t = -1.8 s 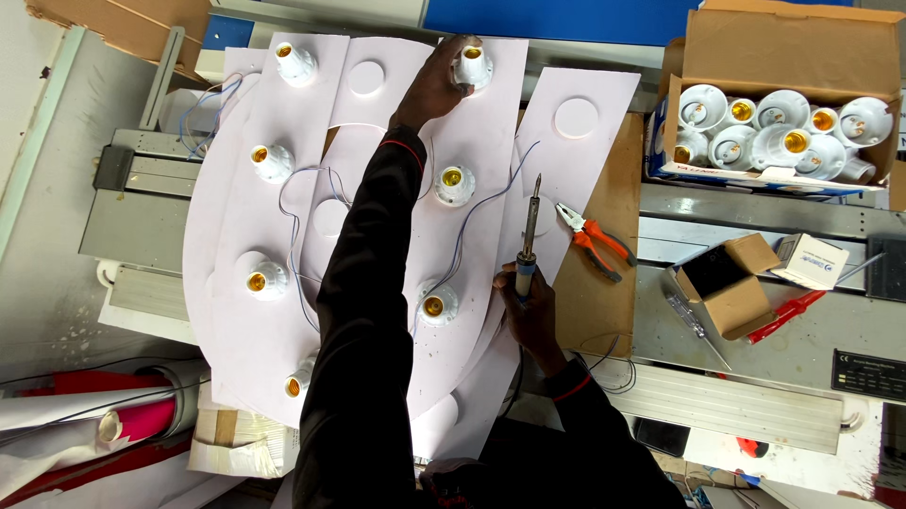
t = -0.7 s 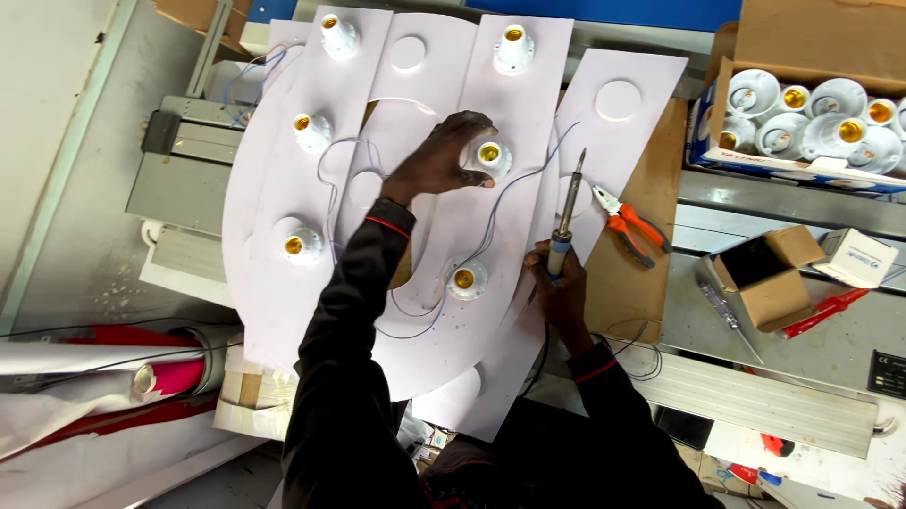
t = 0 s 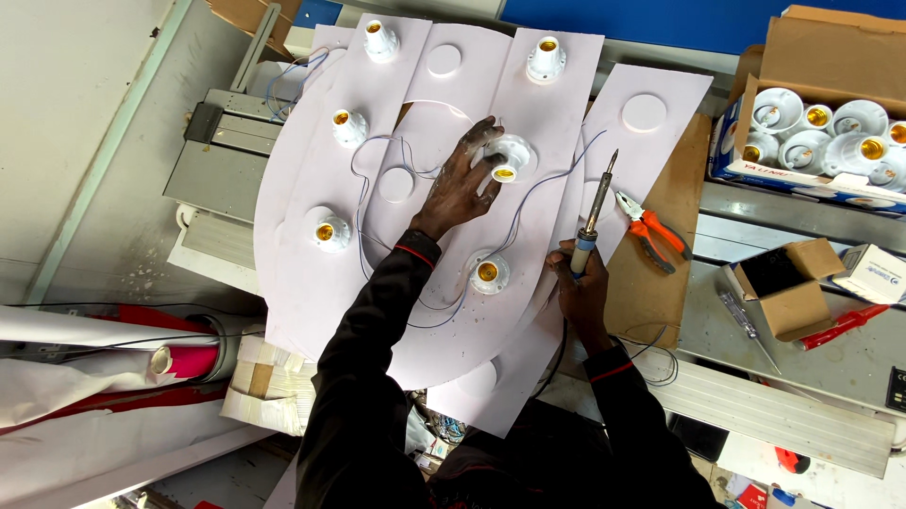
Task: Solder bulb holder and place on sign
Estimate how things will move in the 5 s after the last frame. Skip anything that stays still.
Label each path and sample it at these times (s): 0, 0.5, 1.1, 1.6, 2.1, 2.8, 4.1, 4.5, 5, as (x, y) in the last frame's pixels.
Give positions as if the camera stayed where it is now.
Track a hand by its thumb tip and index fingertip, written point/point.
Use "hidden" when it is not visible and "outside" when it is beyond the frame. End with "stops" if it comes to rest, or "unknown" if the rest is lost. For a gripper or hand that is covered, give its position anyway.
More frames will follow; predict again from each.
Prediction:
soldering iron with blue handle: (590, 225) (591, 226) (592, 225) (592, 227) (592, 228) (592, 226) (480, 301) (460, 308) (458, 311)
white bulb holder with brass socket: (490, 273) (490, 273) (490, 273) (490, 273) (490, 273) (490, 273) (431, 236) (436, 236) (439, 235)
left hand: (501, 169)/(508, 162) (518, 167)/(504, 134) (515, 200)/(518, 142) (528, 179)/(512, 138) (532, 180)/(510, 146) (502, 192)/(487, 145) (401, 230)/(425, 229) stops
right hand: (556, 256)/(562, 246) (556, 255)/(562, 245) (554, 255)/(562, 246) (556, 256)/(562, 246) (555, 256)/(561, 246) (558, 257)/(563, 247) (488, 342)/(494, 309) (478, 340)/(482, 316) (480, 346)/(481, 322)

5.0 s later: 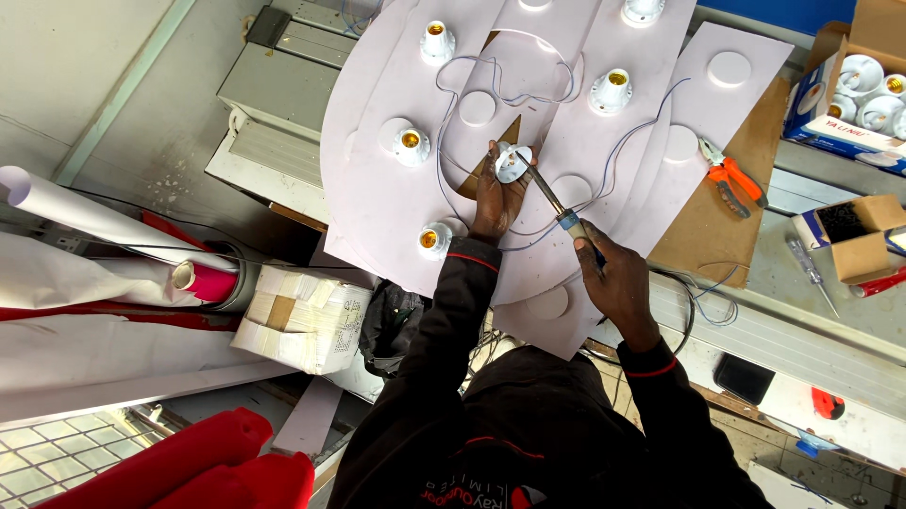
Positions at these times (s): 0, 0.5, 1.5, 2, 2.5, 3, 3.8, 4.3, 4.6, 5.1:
soldering iron with blue handle: (561, 212) (563, 213) (646, 222) (667, 235) (683, 265) (672, 311) (623, 220) (584, 306) (599, 291) (630, 248)
white bulb holder with brass socket: (512, 163) (514, 166) (563, 153) (596, 170) (593, 195) (590, 216) (507, 158) (491, 230) (503, 237) (575, 275)
left hand: (493, 144)/(511, 142) (500, 148)/(508, 146) (578, 147)/(582, 120) (612, 148)/(606, 146) (605, 189)/(600, 186) (583, 213)/(595, 202) (493, 133)/(519, 126) (474, 219)/(485, 213) (484, 225)/(498, 226) (556, 261)/(572, 257)
right hand: (583, 245)/(580, 226) (578, 247)/(582, 225) (683, 246)/(666, 257) (700, 267)/(679, 257) (700, 307)/(698, 278) (677, 353)/(689, 324) (635, 273)/(643, 243) (597, 353)/(601, 320) (603, 349)/(607, 313) (607, 287)/(624, 270)

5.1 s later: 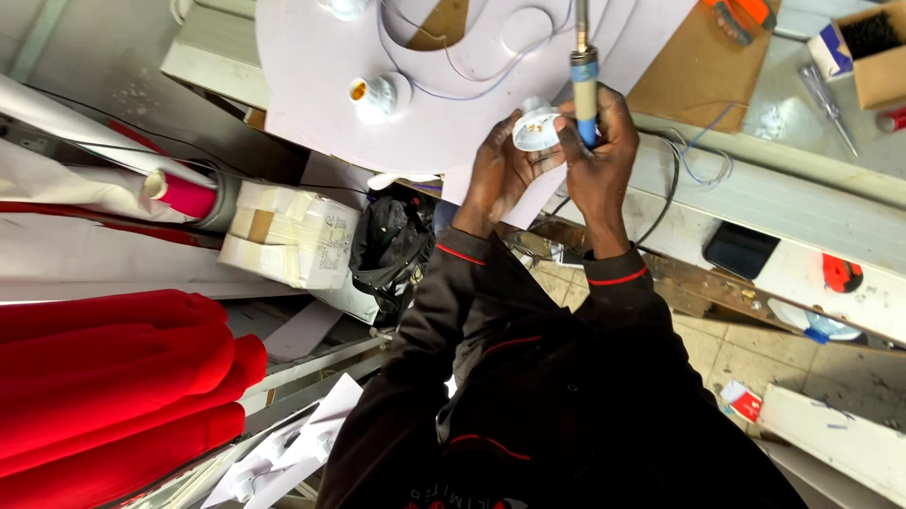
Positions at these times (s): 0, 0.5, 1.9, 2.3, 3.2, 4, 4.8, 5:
soldering iron with blue handle: (583, 59) (539, 126) (521, 142) (527, 144) (523, 144) (525, 148) stops
white bulb holder with brass socket: (537, 129) (445, 81) (454, 89) (457, 90) (453, 88) (455, 91) (462, 91) (463, 91)
left hand: (514, 113)/(534, 108) (425, 68)/(451, 55) (431, 70)/(440, 60) (434, 74)/(444, 61) (428, 65)/(445, 64) (433, 70)/(443, 59) (443, 69)/(452, 59) (445, 69)/(453, 70)
right hand: (558, 117)/(580, 94) (547, 191)/(565, 147) (545, 192)/(545, 159) (553, 193)/(551, 162) (546, 194)/(548, 163) (552, 199)/(551, 165) (543, 202)/(539, 176) (557, 196)/(540, 191)

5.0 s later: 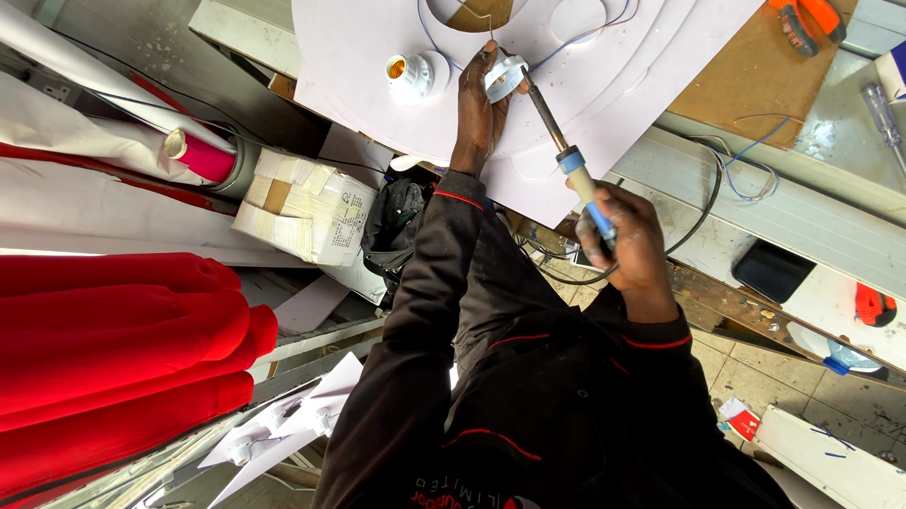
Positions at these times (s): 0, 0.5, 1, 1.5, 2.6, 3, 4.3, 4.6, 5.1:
white bulb holder with brass socket: (504, 76) (505, 74) (503, 77) (505, 79) (487, 66) (490, 58) (493, 83) (485, 77) (482, 66)
left hand: (489, 51)/(496, 53) (488, 51)/(501, 51) (489, 49)/(505, 64) (495, 52)/(506, 71) (468, 43)/(505, 45) (471, 46)/(496, 42) (456, 52)/(505, 32) (453, 33)/(514, 23) (461, 26)/(502, 37)
right hand: (594, 197)/(576, 190) (583, 195)/(592, 168) (601, 186)/(559, 186) (582, 196)/(574, 184) (587, 195)/(577, 182) (578, 198)/(570, 181) (575, 202)/(577, 173) (574, 203)/(579, 170) (574, 211)/(579, 179)

